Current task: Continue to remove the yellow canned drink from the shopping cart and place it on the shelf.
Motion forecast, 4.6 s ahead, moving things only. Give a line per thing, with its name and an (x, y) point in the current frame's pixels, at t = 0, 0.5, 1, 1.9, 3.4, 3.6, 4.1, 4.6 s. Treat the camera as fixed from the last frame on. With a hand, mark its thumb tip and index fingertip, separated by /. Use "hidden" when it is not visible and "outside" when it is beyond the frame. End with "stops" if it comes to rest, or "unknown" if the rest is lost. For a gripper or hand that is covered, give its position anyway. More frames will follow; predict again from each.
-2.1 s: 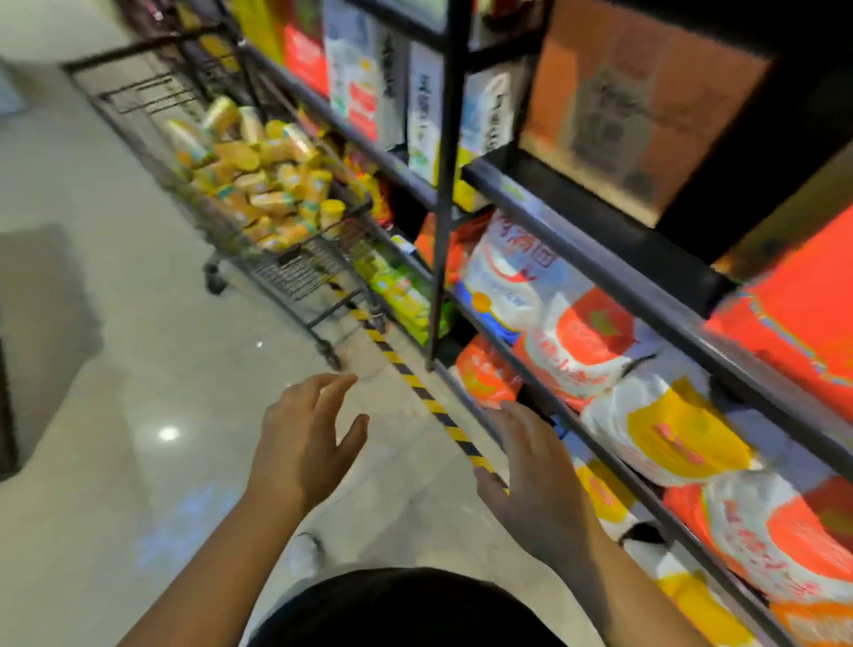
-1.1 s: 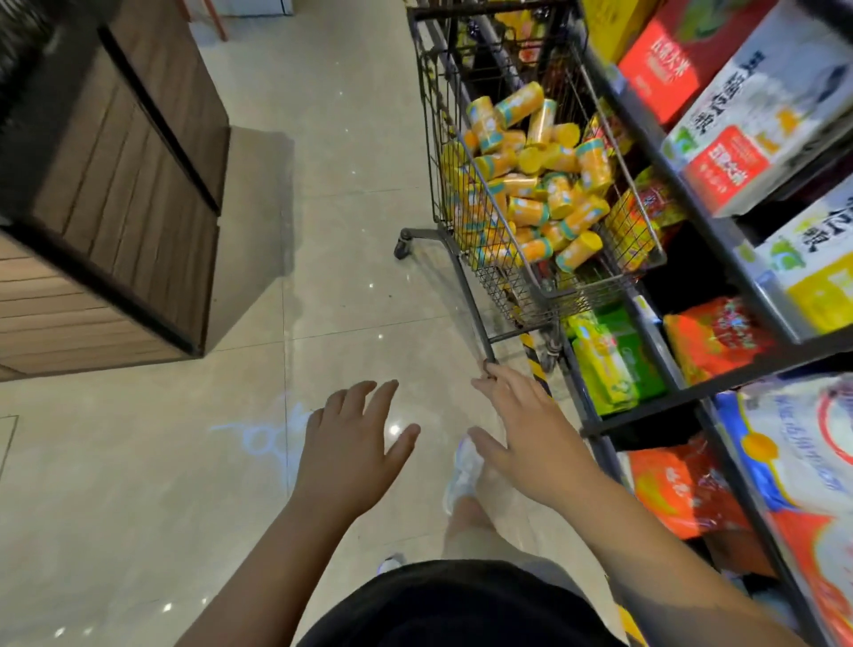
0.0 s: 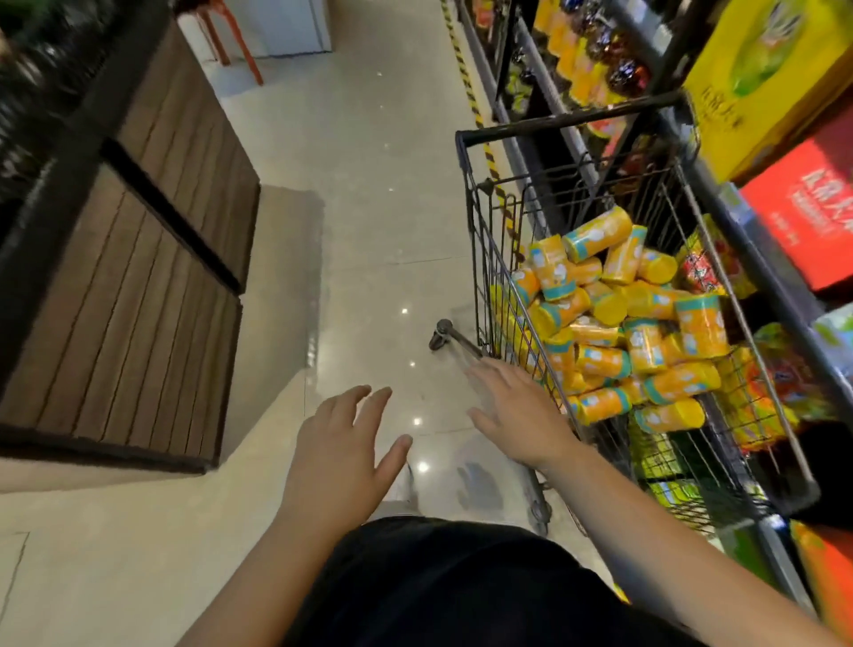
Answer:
yellow can with teal band: hidden hidden hidden hidden (623, 181) (633, 212) (675, 436) outside
yellow can with teal band: hidden hidden hidden hidden (652, 273) (650, 308) (660, 644) hidden
left hand: (404, 435)/(383, 396) (505, 277)/(495, 258) (541, 246)/(533, 232) (561, 280)/(570, 271) (653, 178)/(650, 196) (665, 218)/(658, 225) (715, 482)/(717, 466) outside
right hand: (472, 412)/(474, 369) (545, 326)/(565, 294) (583, 272)/(602, 253) (595, 272)/(619, 287) (698, 252)/(670, 268) (684, 280)/(659, 309) (653, 596)/outside unknown

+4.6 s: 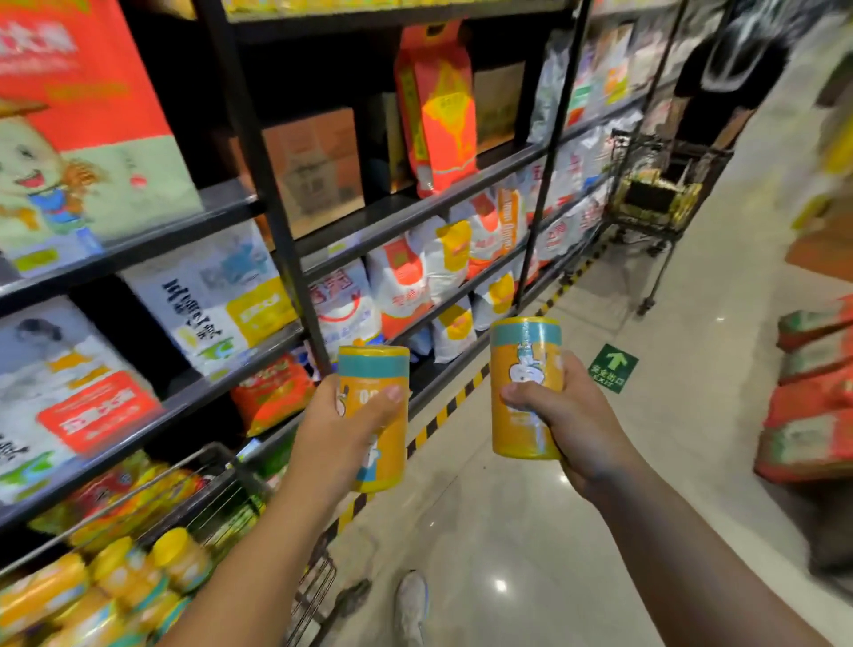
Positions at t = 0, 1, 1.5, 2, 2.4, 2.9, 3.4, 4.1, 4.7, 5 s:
yellow can with teal band: (373, 418) (511, 138) (525, 52) outside outside outside outside outside stops
yellow can with teal band: (526, 388) (602, 139) (604, 48) outside outside outside outside outside outside outside
left hand: (406, 386)/(383, 380) (537, 102)/(522, 109) (573, 5)/(543, 16) outside outside outside outside outside/(416, 3) outside/(422, 3) outside
right hand: (505, 397)/(516, 357) (581, 118)/(608, 91) (615, 15)/outside outside outside outside outside outside outside outside

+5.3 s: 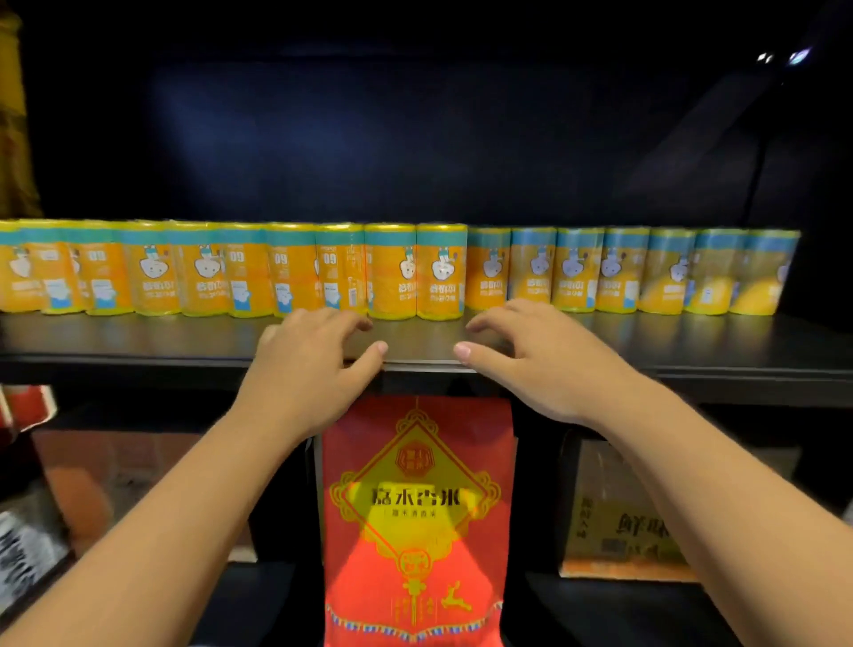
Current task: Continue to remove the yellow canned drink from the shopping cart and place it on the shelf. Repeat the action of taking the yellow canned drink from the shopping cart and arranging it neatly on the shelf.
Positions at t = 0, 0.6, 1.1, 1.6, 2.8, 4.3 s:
left hand: (384, 340)/(368, 330) outside outside unknown
right hand: (455, 340)/(463, 328) outside/(465, 598) outside unknown

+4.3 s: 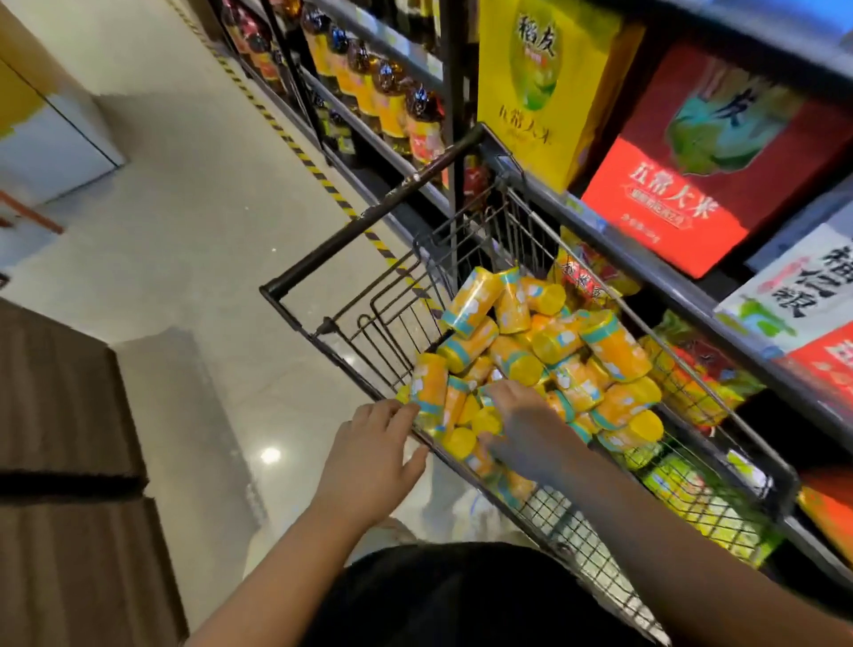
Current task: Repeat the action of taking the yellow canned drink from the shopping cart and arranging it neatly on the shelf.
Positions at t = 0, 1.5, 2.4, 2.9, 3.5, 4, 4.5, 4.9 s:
yellow can with teal band: hidden (443, 350) (445, 310) (474, 362) outside hidden hidden hidden
yellow can with teal band: hidden (500, 381) (508, 360) (526, 453) outside hidden hidden hidden
left hand: (422, 452)/(411, 417) (454, 363)/(449, 352) (462, 300)/(469, 302) (500, 355)/(512, 357) outside unknown
right hand: (478, 433)/(481, 386) (499, 374)/(538, 360) (522, 334)/(498, 340) (516, 424)/(552, 417) outside unknown

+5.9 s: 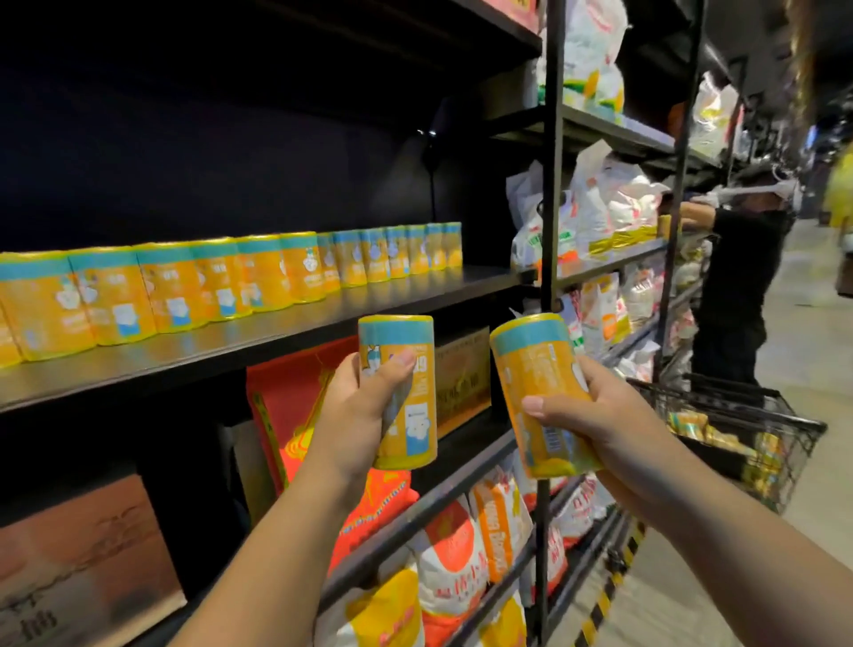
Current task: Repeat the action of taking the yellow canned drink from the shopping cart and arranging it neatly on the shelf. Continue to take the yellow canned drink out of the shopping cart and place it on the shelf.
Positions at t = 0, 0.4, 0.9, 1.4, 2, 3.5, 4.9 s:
yellow can with teal band: (399, 391) (367, 289) (363, 274) (360, 266) (368, 257) (356, 255) hidden
yellow can with teal band: (545, 395) (466, 294) (429, 252) (409, 259) (401, 259) (363, 259) hidden
left hand: (414, 357)/(404, 353) (385, 259)/(365, 256) (392, 257)/(346, 253) (378, 269)/(357, 266) (406, 284)/(378, 266) (377, 291)/(358, 296) (461, 534)/(427, 539)
right hand: (530, 411)/(527, 373) (449, 298)/(459, 276) (411, 262)/(427, 226) (407, 272)/(410, 239) (402, 274)/(404, 250) (361, 277)/(375, 254) (505, 516)/(487, 497)

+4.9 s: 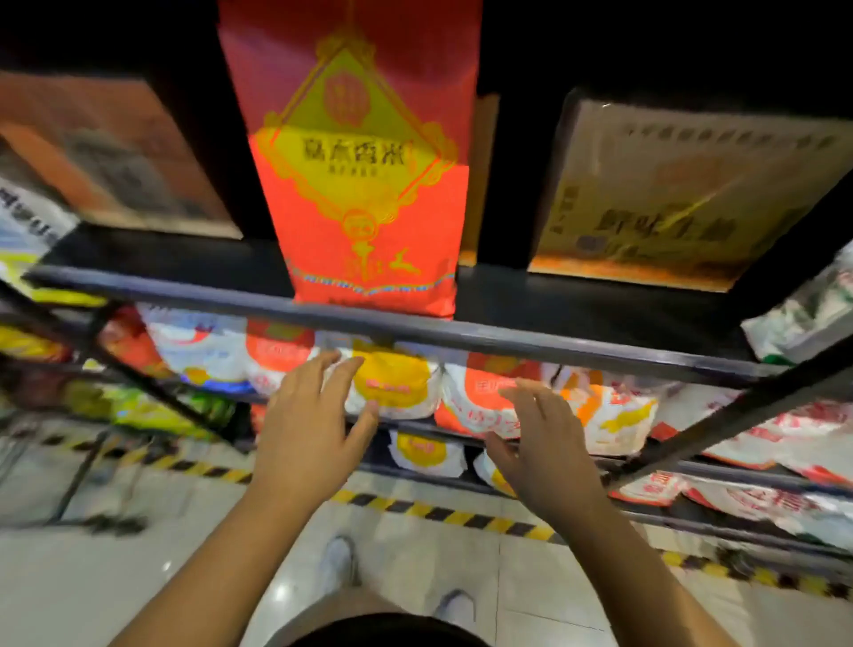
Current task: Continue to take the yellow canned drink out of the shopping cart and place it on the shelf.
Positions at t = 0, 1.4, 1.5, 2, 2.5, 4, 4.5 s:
left hand: (369, 401)/(352, 366) outside outside outside outside outside outside
right hand: (487, 435)/(501, 395) outside outside outside outside outside outside

